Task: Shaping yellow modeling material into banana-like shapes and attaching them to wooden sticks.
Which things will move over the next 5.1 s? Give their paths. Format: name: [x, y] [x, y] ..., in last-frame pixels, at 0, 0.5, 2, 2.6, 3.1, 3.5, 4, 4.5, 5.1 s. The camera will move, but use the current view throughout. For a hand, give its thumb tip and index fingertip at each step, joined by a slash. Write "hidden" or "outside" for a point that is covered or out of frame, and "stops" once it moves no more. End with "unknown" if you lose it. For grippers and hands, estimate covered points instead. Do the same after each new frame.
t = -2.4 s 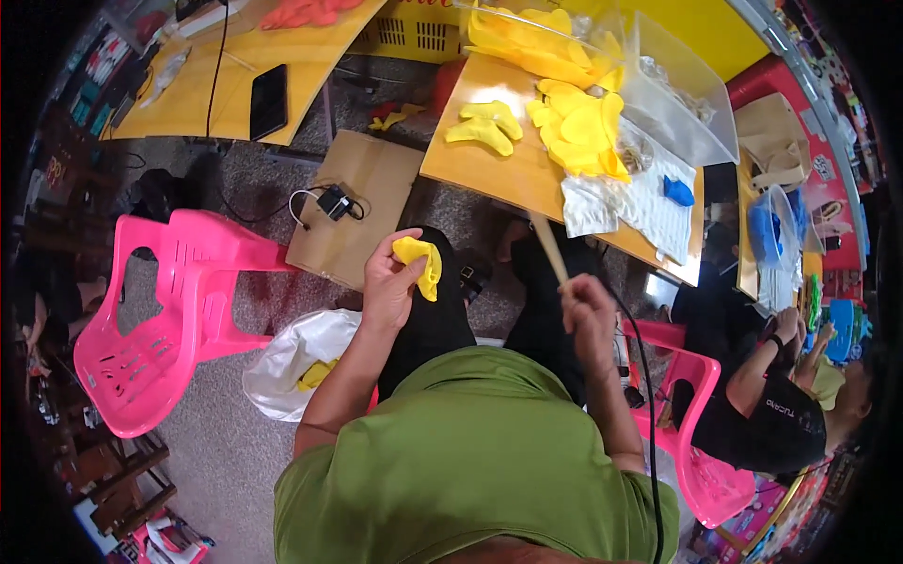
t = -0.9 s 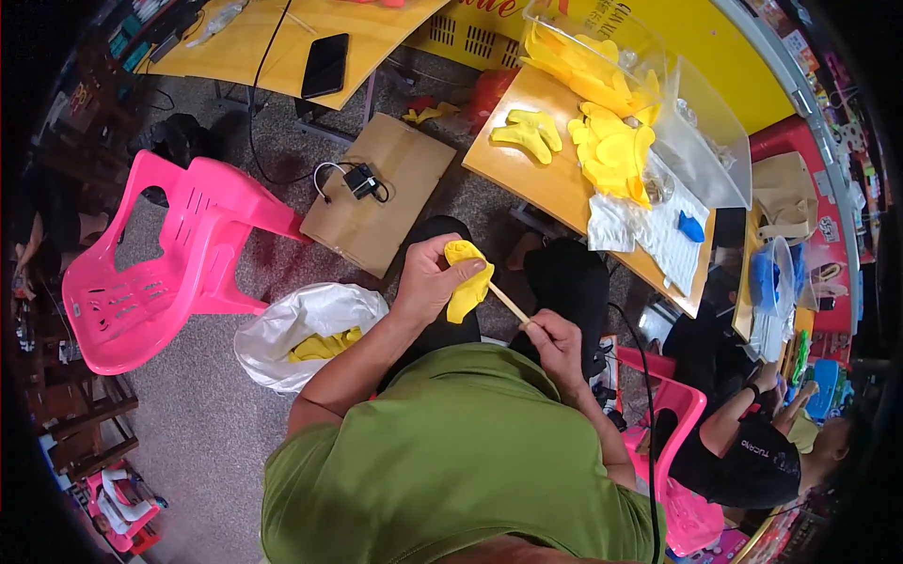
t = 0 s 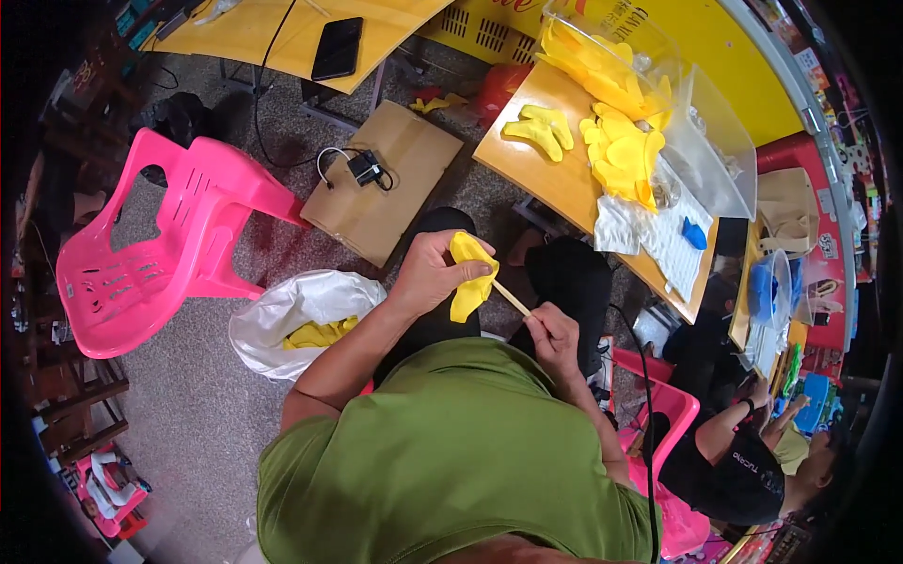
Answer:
yellow banana-shaped soft piece: [473, 278] [482, 253] [477, 273] [481, 273] [491, 280] [479, 280] [485, 289] [478, 286] [478, 277]
left hand: [491, 268]/[491, 256] [482, 245]/[479, 229] [473, 243]/[475, 235] [469, 243]/[472, 239] [479, 252]/[482, 247] [484, 253]/[480, 251] [492, 263]/[486, 263] [481, 259]/[473, 258] [494, 268]/[485, 265]
right hand: [527, 320]/[528, 323] [526, 318]/[519, 321] [515, 328]/[506, 325] [514, 325]/[506, 326] [515, 328]/[505, 328] [515, 320]/[508, 319] [513, 326]/[507, 320] [517, 327]/[514, 317] [517, 328]/[509, 327]

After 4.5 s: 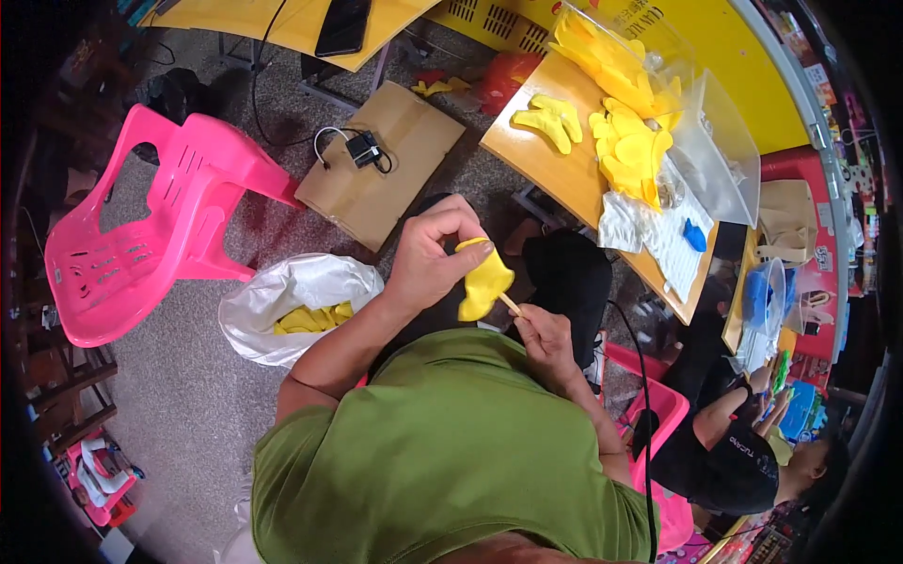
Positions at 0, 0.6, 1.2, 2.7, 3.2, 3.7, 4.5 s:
yellow banana-shaped soft piece: [484, 279] [484, 270] [485, 277] [512, 242] [507, 242] [506, 248] [496, 245]
wooden stick: [511, 305] [512, 299] [509, 305] [534, 283] [524, 281] [517, 290] [507, 288]
left hand: [488, 251]/[481, 249] [502, 261]/[492, 258] [501, 268]/[497, 262] [497, 325]/[495, 273] [501, 232]/[501, 232] [495, 227]/[498, 229] [482, 216]/[502, 221]
right hand: [518, 320]/[516, 311] [518, 321]/[510, 320] [514, 323]/[506, 321] [545, 309]/[539, 301] [532, 307]/[522, 303] [520, 314]/[509, 314] [512, 313]/[503, 314]

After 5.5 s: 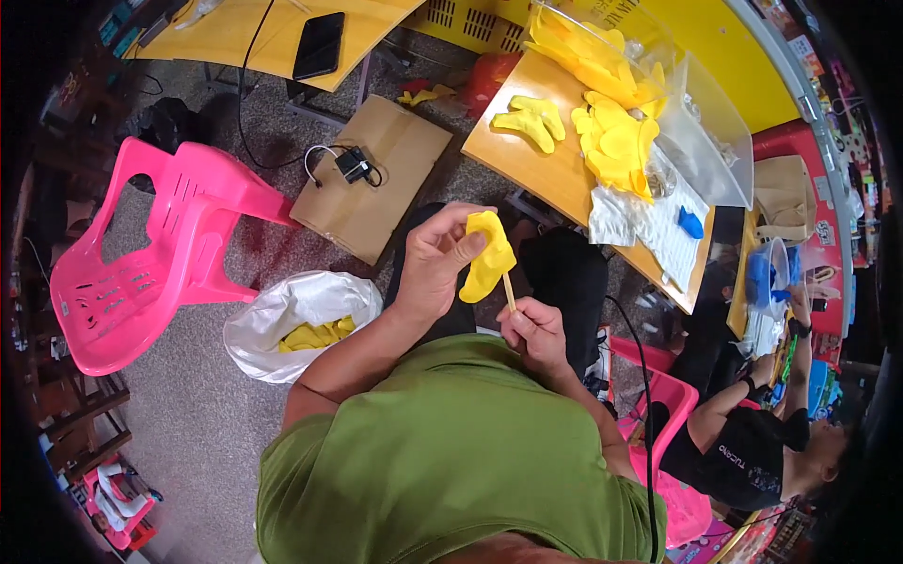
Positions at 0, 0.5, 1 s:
yellow banana-shaped soft piece: [490, 257] [491, 267] [489, 280]
wooden stick: [509, 292] [500, 306] [507, 310]
left hand: [484, 233]/[491, 227] [501, 252]/[497, 246] [498, 262]/[495, 257]

